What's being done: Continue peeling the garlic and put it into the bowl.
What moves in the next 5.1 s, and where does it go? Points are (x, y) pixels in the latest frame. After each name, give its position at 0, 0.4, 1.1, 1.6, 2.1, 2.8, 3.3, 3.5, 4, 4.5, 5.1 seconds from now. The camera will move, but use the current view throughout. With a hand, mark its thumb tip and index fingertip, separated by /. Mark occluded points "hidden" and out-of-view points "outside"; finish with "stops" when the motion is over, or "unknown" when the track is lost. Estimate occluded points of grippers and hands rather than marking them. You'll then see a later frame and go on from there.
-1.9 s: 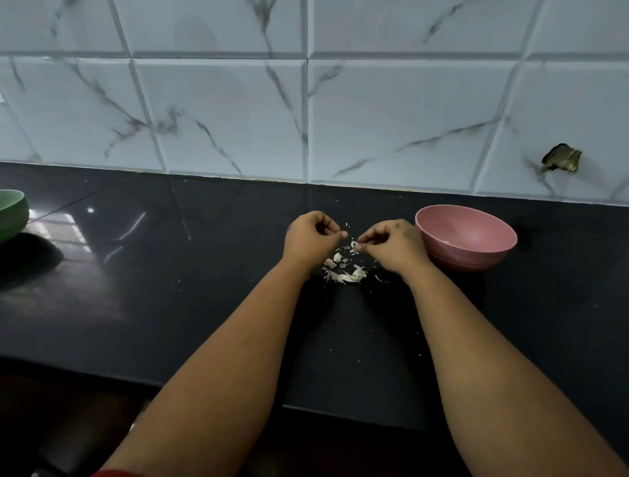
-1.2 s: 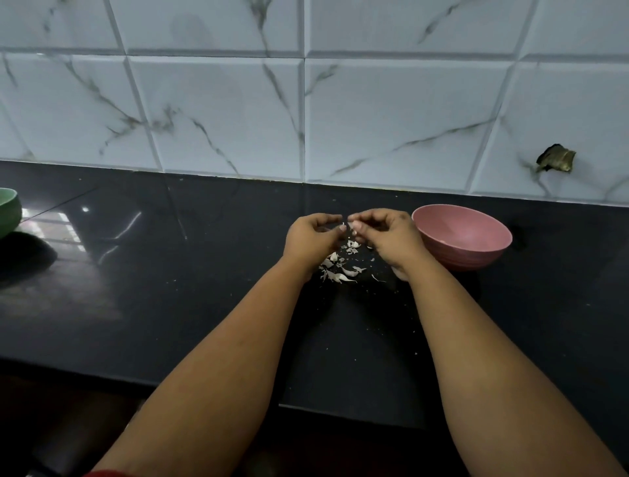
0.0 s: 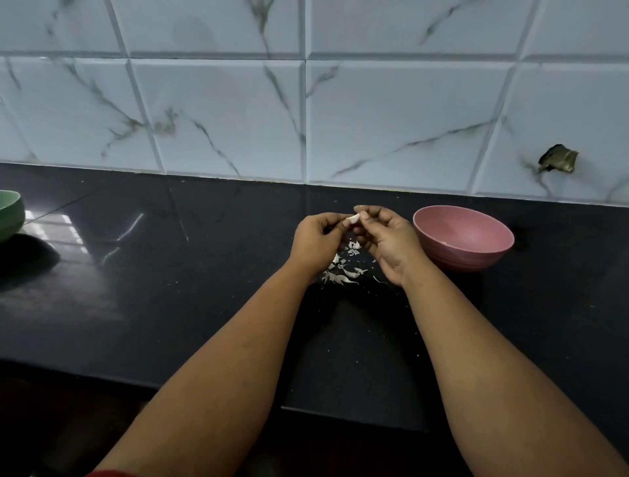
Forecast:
small white garlic clove: (354, 218) (349, 223) (348, 224) (345, 228) (350, 223) (350, 230) (352, 224) (351, 224) (343, 216) (346, 218) (348, 227)
left hand: (346, 223)/(353, 219) (342, 223)/(343, 219) (341, 225)/(346, 226) (335, 234)/(340, 228) (339, 230)/(347, 235) (350, 232)/(351, 227) (349, 229)/(355, 225) (349, 228)/(353, 226) (343, 221)/(341, 216) (346, 223)/(346, 218) (346, 229)/(342, 228)
right hand: (361, 215)/(356, 212) (352, 223)/(350, 222) (345, 232)/(348, 223) (343, 235)/(345, 228) (350, 228)/(346, 215) (352, 229)/(354, 223) (356, 222)/(358, 222) (354, 221)/(354, 220) (357, 218)/(356, 215) (366, 221)/(357, 214) (346, 229)/(350, 223)

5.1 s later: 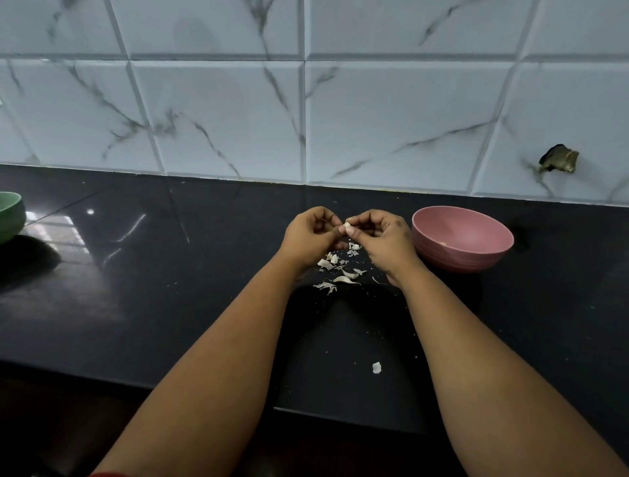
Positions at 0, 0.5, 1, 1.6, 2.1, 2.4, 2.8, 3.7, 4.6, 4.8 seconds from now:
small white garlic clove: (346, 227) (345, 231) (351, 225) (341, 227) (341, 228) (343, 226) (365, 220) (349, 232) hidden hidden
left hand: (344, 230)/(340, 228) (342, 236)/(339, 232) (340, 227)/(342, 228) (343, 229)/(343, 227) (342, 230)/(341, 225) (340, 230)/(342, 226) (330, 239)/(343, 231) (349, 233)/(349, 233) (332, 226)/(324, 251) (336, 240)/(337, 241)
right hand: (345, 230)/(348, 223) (344, 236)/(347, 229) (352, 227)/(352, 219) (361, 230)/(355, 223) (369, 227)/(360, 228) (355, 221)/(346, 222) (371, 217)/(370, 220) (348, 238)/(349, 233) (348, 227)/(350, 233) (353, 234)/(356, 231)

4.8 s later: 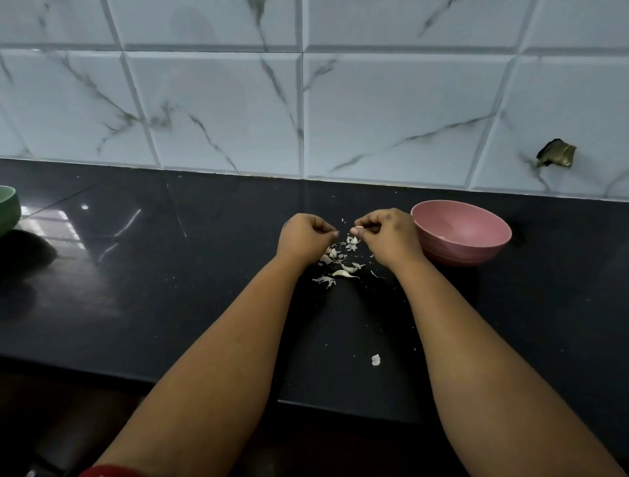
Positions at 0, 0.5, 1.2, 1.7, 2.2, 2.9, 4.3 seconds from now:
left hand: (335, 234)/(336, 235) (337, 224)/(333, 236) (353, 229)/(344, 228) (347, 227)/(347, 216) (344, 222)/(347, 212) (348, 226)/(347, 218) (345, 224)/(346, 218)
right hand: (352, 228)/(355, 226) (361, 236)/(361, 239) (349, 222)/(345, 221) (351, 218)/(350, 217) stops

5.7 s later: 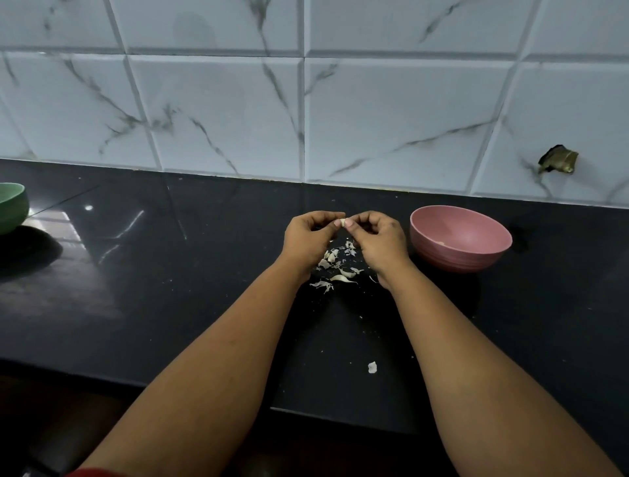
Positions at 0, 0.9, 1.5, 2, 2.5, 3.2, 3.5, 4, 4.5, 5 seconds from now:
left hand: (338, 222)/(342, 218) (344, 222)/(347, 222) (336, 219)/(335, 218) (342, 227)/(342, 229) (333, 227)/(335, 232) (344, 221)/(343, 229) (344, 227)/(345, 227) stops
right hand: (344, 220)/(345, 224) (353, 226)/(352, 222) (343, 222)/(347, 214) (346, 225)/(344, 219) (343, 231)/(342, 222) (348, 223)/(349, 218) (350, 222)/(349, 214) (349, 221)/(347, 212) (349, 218)/(346, 215) (347, 227)/(352, 212)

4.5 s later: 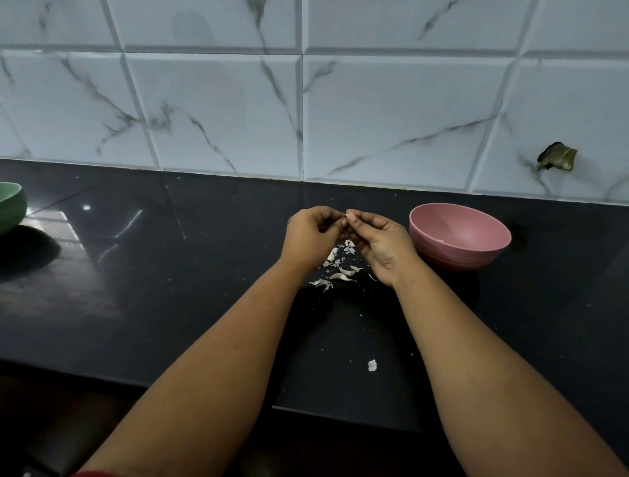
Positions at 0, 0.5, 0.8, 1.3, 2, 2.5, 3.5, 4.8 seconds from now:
right hand: (349, 217)/(346, 213) (347, 225)/(351, 211) (345, 221)/(350, 213) (347, 221)/(346, 220) (349, 218)/(349, 217) (344, 223)/(354, 210) (345, 224)/(355, 203) (354, 220)/(348, 224)

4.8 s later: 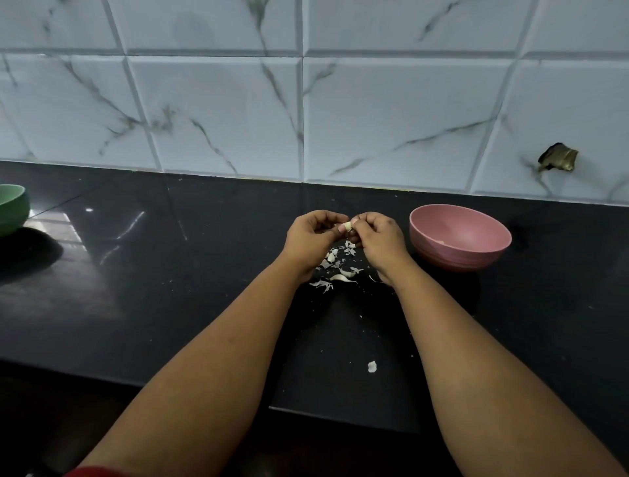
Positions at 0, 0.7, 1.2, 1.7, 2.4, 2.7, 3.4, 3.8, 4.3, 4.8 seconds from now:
left hand: (344, 231)/(347, 224) (339, 225)/(342, 217) (341, 225)/(341, 217) (340, 223)/(340, 220) (338, 222)/(340, 222) (339, 222)/(340, 222) (343, 224)/(345, 221) (337, 220)/(341, 216) (335, 217)/(336, 220) (340, 218)/(339, 227)
right hand: (354, 221)/(348, 225) (357, 217)/(343, 220) (350, 223)/(348, 224) (348, 220)/(345, 224) (351, 221)/(346, 226) (350, 220)/(346, 226) (352, 220)/(346, 224) (358, 219)/(351, 220) (349, 223)/(354, 219) (341, 226)/(341, 219)

